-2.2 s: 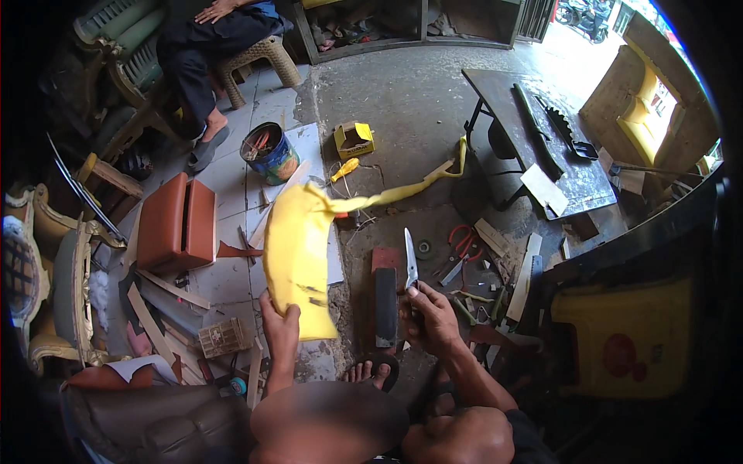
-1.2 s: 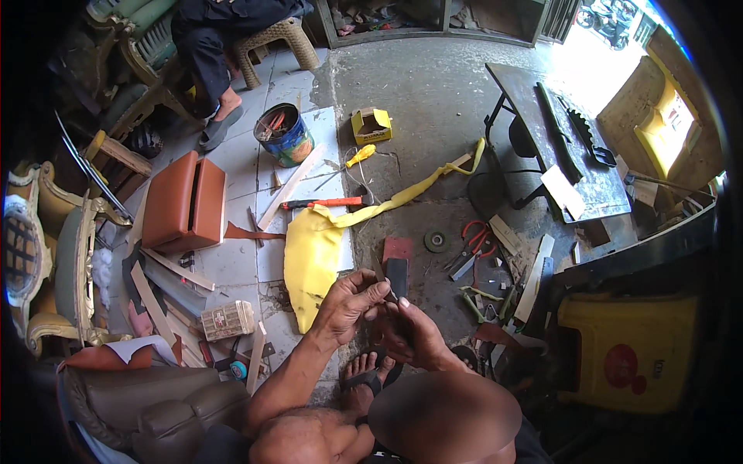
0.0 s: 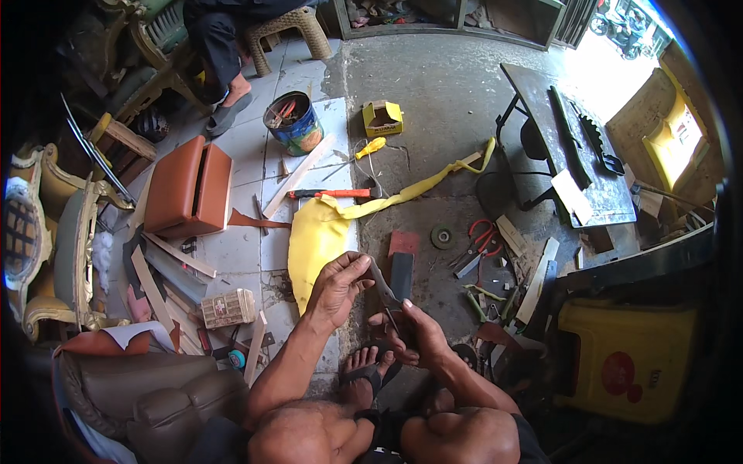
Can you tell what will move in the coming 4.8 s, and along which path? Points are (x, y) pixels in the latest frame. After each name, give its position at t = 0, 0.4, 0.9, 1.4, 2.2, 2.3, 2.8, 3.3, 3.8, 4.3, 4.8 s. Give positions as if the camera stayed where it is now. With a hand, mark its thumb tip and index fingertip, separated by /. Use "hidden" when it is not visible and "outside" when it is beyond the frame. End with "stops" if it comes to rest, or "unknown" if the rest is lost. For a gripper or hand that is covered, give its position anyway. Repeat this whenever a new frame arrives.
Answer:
small knife: (391, 305) (389, 306) (390, 307) (390, 302) (391, 294) (392, 293) (391, 298) (423, 295) (419, 293) (420, 299) (415, 318)
left hand: (362, 259)/(367, 259) (361, 262)/(366, 262) (360, 262)/(367, 263) (344, 259)/(366, 260) (402, 298)/(399, 289) (401, 297)/(400, 294) (386, 273)/(387, 278) (361, 267)/(362, 265) (400, 305)/(406, 281) (406, 317)/(405, 288) (406, 334)/(403, 304)
right hand: (407, 297)/(371, 320) (405, 299)/(371, 320) (399, 305)/(374, 317) (385, 313)/(384, 309) (389, 313)/(390, 296) (389, 314)/(391, 298) (387, 316)/(390, 311) (426, 314)/(424, 291) (426, 314)/(422, 293) (426, 321)/(422, 298) (425, 333)/(420, 312)

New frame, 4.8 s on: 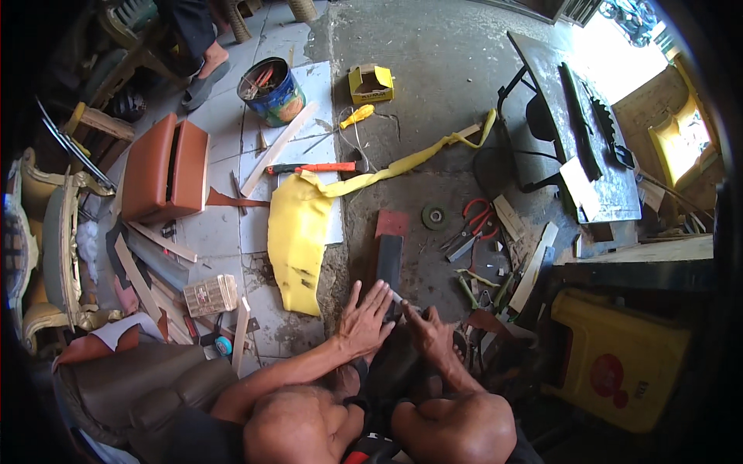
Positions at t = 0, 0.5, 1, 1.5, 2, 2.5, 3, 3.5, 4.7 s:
small knife: (402, 303) (398, 270) (399, 272) (398, 315) (411, 294) (411, 269) (400, 319) (402, 275) (410, 274)
left hand: (392, 320)/(388, 288) (392, 292)/(385, 259) (393, 295)/(387, 261) (388, 338)/(385, 307) (400, 311)/(400, 282) (400, 301)/(399, 270) (392, 340)/(391, 308) (397, 303)/(394, 269) (404, 303)/(404, 269)
right hand: (412, 318)/(407, 297) (412, 297)/(402, 272) (410, 298)/(402, 275) (411, 324)/(403, 306) (418, 310)/(409, 286) (417, 292)/(408, 267) (409, 330)/(400, 310) (413, 299)/(403, 274) (418, 294)/(410, 272)

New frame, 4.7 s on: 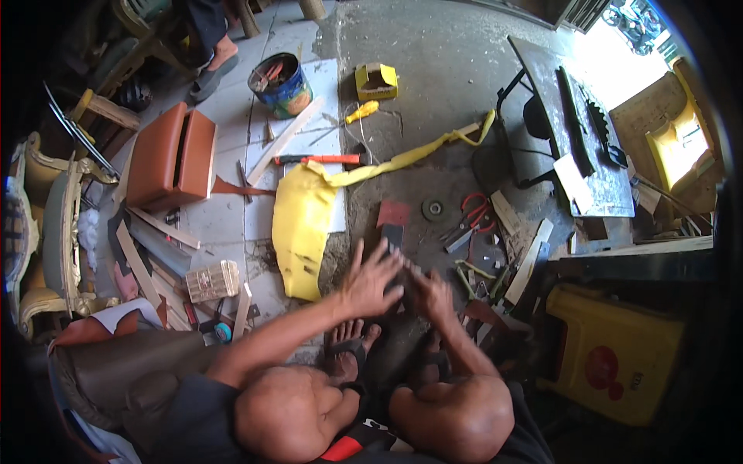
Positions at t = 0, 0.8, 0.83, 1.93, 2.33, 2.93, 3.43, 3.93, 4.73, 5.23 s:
small knife: (406, 263) (396, 307) (400, 291) (396, 286) (398, 254) (412, 229) (407, 263) (400, 281) (400, 300) (400, 247)
left hand: (400, 292)/(400, 258) (391, 338)/(391, 299) (393, 324)/(393, 285) (386, 315)/(386, 277) (389, 289)/(390, 255) (374, 195)/(369, 165) (365, 263)/(365, 243) (391, 293)/(393, 264) (391, 304)/(392, 273) (392, 266)/(394, 236)
right hand: (413, 284)/(406, 262) (404, 323)/(397, 301) (406, 311)/(400, 288) (404, 301)/(396, 276) (404, 285)/(398, 260) (415, 247)/(414, 228) (408, 276)/(410, 263) (401, 292)/(405, 277) (404, 293)/(404, 276) (403, 273)/(402, 257)

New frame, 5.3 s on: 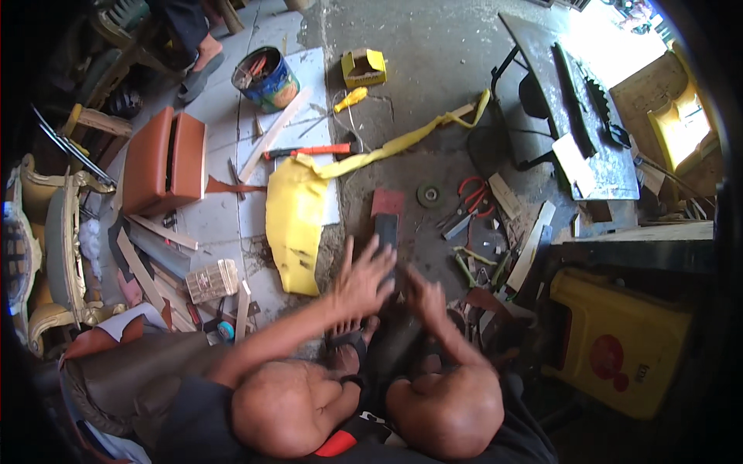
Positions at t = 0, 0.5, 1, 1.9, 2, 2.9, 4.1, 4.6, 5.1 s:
yellow foam piece with long strip: (295, 215) (295, 215) (295, 215) (295, 215) (295, 215) (321, 264) (302, 278) (296, 263) (319, 284)
small knife: (403, 270) (402, 267) (404, 257) (401, 250) (417, 194) (346, 232) (333, 233) (373, 241) (334, 232)
left hand: (391, 281)/(393, 249) (392, 283)/(393, 252) (394, 271)/(395, 241) (391, 258)/(388, 229) (374, 189)/(370, 166) (304, 219)/(297, 213) (302, 236)/(315, 221) (269, 223)/(284, 209) (285, 229)/(304, 215)
right hand: (406, 276)/(404, 259) (406, 281)/(403, 263) (410, 267)/(408, 253) (408, 259)/(405, 245) (413, 207)/(412, 191) (337, 243)/(343, 221) (339, 235)/(336, 245) (372, 247)/(366, 246) (349, 258)/(336, 235)

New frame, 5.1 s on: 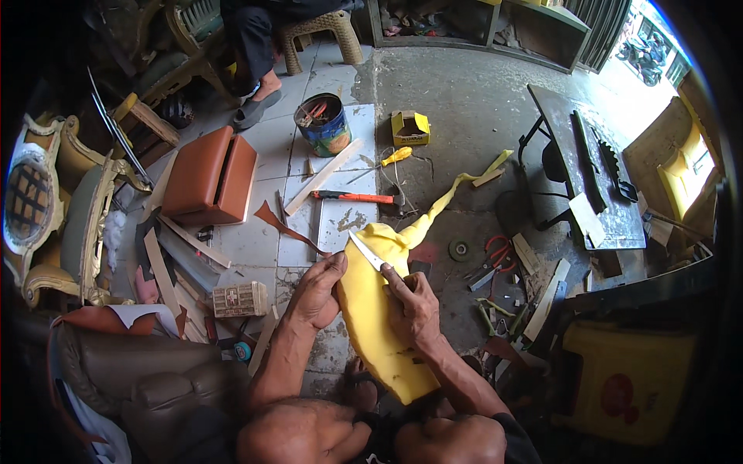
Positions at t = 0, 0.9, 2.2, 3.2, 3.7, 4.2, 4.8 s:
yellow foam piece with long strip: (374, 302) (354, 279) (267, 281) stops
small knife: (382, 267) (422, 272) (405, 295) (400, 293) (398, 304) stops
left hand: (341, 255)/(358, 248) (294, 243)/(317, 236) (408, 294)/(408, 277) (400, 291)/(401, 282) (396, 283)/(395, 285) (396, 280)/(398, 287) (392, 271)/(395, 278)
right hand: (391, 293)/(384, 269) (425, 280)/(419, 276) (411, 296)/(398, 294) (404, 302)/(392, 303) (403, 305)/(391, 311) stops

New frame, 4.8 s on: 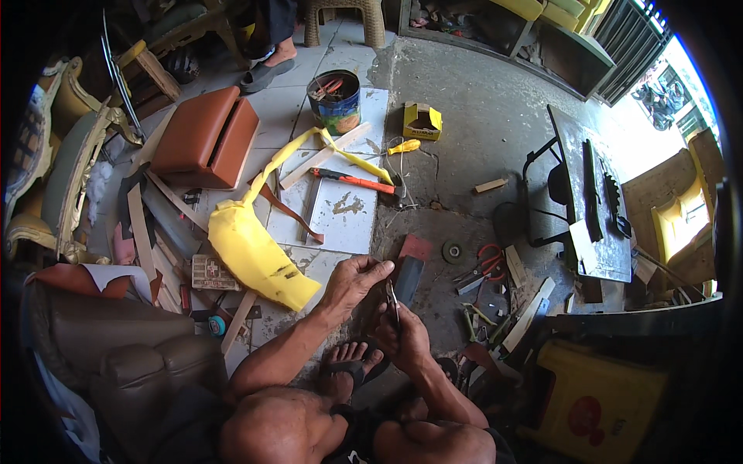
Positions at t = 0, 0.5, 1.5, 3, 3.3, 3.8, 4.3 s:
left hand: (389, 264)/(388, 272) (386, 260)/(384, 269) (385, 257)/(383, 265) (381, 275)/(382, 271) (381, 272)/(381, 270) (381, 271)/(378, 270) (375, 271)/(370, 266)
right hand: (397, 303)/(382, 309) (397, 302)/(381, 309) (395, 304)/(380, 310) (408, 308)/(408, 293) (407, 309)/(407, 293) (409, 310)/(408, 294) (412, 310)/(412, 297)

